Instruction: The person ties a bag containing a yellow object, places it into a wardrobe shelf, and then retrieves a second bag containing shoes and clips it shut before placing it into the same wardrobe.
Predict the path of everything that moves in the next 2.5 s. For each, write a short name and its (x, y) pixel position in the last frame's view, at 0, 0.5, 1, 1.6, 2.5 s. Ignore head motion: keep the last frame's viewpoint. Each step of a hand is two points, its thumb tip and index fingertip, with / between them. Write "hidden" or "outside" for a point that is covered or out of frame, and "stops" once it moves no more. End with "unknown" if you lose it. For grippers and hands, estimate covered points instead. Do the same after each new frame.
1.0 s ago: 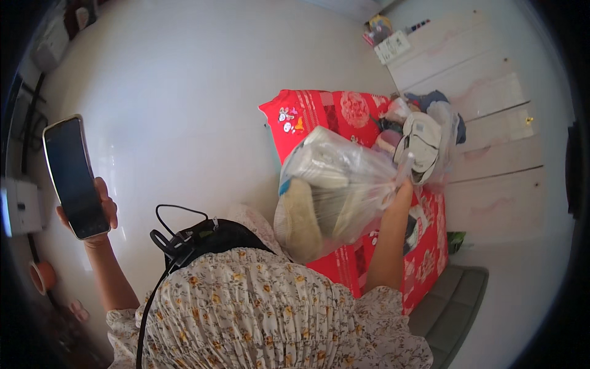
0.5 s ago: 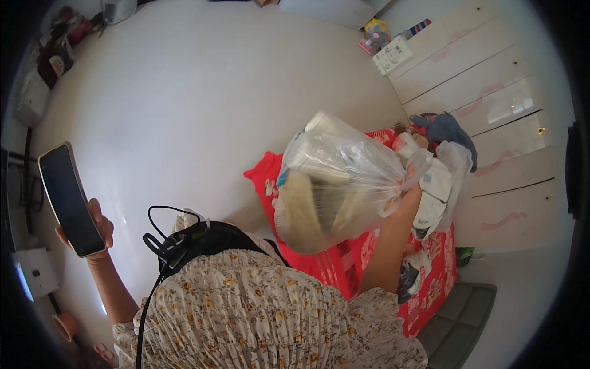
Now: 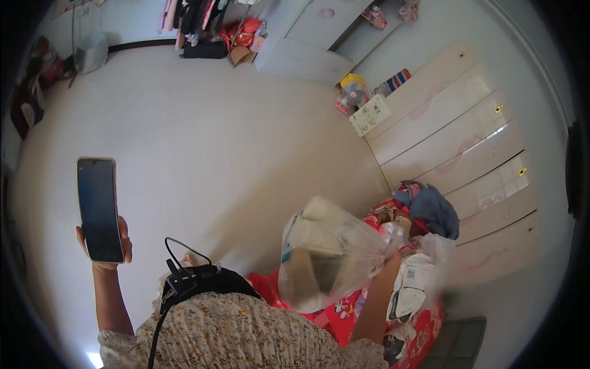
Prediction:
clear plastic bag of shoes: (327, 253) (328, 244) (327, 202) (335, 163) (362, 80)
smartphone: (99, 210) (181, 129) (257, 65) (302, 48) (324, 37)
left hand: (77, 227)/(108, 202) (158, 130)/(191, 125) (246, 61)/(262, 67) (296, 45)/(304, 50) (321, 35)/(326, 38)
right hand: (398, 242)/(394, 235) (368, 231)/(364, 231) (348, 211)/(347, 214) (350, 172)/(350, 172) (378, 80)/(377, 81)

